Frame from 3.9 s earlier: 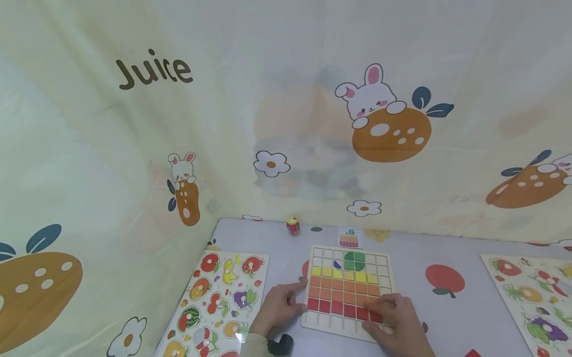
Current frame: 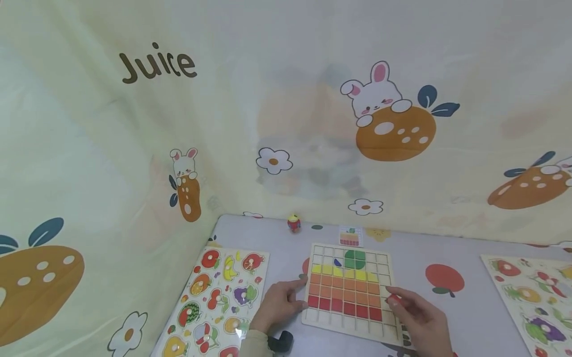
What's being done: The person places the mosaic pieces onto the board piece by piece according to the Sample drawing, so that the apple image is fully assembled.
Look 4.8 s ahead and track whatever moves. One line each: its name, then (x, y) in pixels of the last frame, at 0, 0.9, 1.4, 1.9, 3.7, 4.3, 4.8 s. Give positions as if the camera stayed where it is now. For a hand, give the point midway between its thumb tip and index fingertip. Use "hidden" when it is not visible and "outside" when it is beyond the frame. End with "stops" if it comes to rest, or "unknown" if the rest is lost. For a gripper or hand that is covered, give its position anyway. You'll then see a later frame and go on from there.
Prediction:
red quarter-circle mosaic piece: (393, 300) (318, 316) (315, 315) stops
red square mosaic piece: hidden (451, 355) (451, 355) (451, 355) hidden hidden (430, 334)
right hand: (394, 288) (321, 315) (320, 313) (319, 313) outside unknown

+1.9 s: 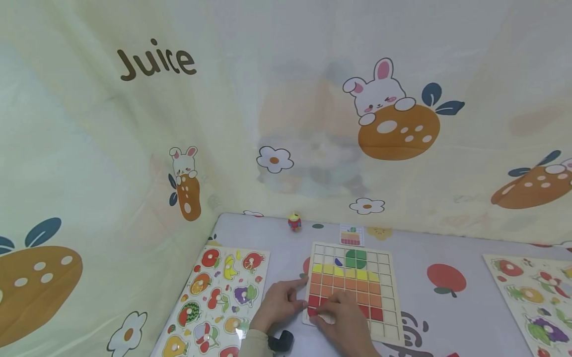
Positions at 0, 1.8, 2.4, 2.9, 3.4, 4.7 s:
red square mosaic piece: (453, 355) hidden hidden (432, 334) (389, 305) (324, 316)
right hand: (320, 313) outside unknown

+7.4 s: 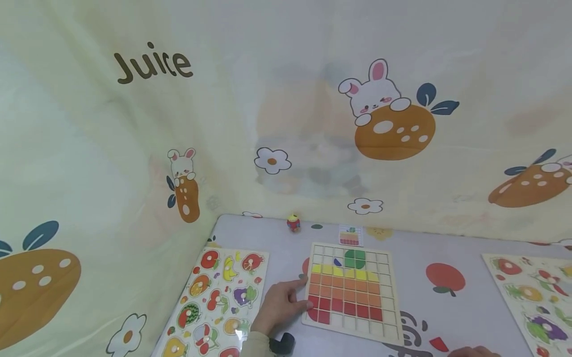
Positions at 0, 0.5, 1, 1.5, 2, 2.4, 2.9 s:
red square mosaic piece: hidden hidden hidden (395, 310) (362, 305) (341, 317) (337, 319)

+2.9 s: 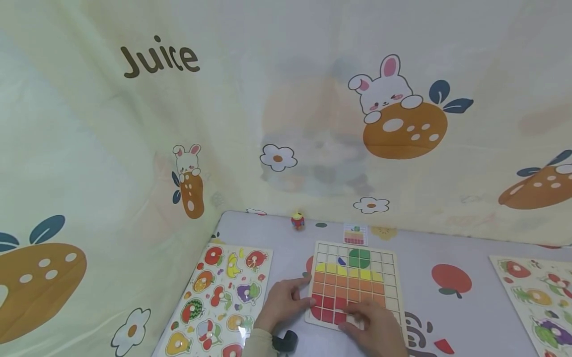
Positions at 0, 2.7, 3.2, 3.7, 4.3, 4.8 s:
red square mosaic piece: hidden hidden (404, 315) (364, 315) (354, 320) (353, 321)

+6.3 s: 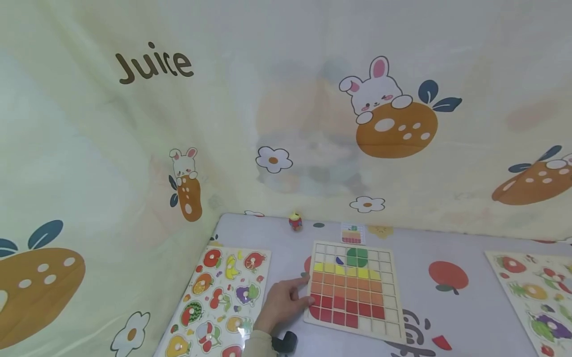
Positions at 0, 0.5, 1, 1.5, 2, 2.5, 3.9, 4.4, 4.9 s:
red square mosaic piece: hidden hidden (412, 340) (372, 327) (368, 323) stops
red quarter-circle mosaic piece: (442, 342) (442, 342) (442, 342) (442, 342) (442, 342) (442, 342) hidden hidden (433, 333)

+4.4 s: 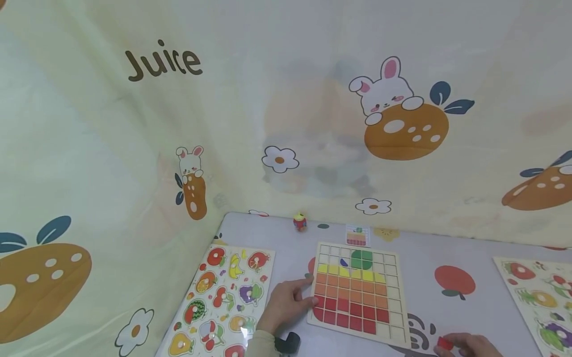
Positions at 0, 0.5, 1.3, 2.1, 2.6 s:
red quarter-circle mosaic piece: hidden (438, 338) (392, 328) (383, 328) hidden

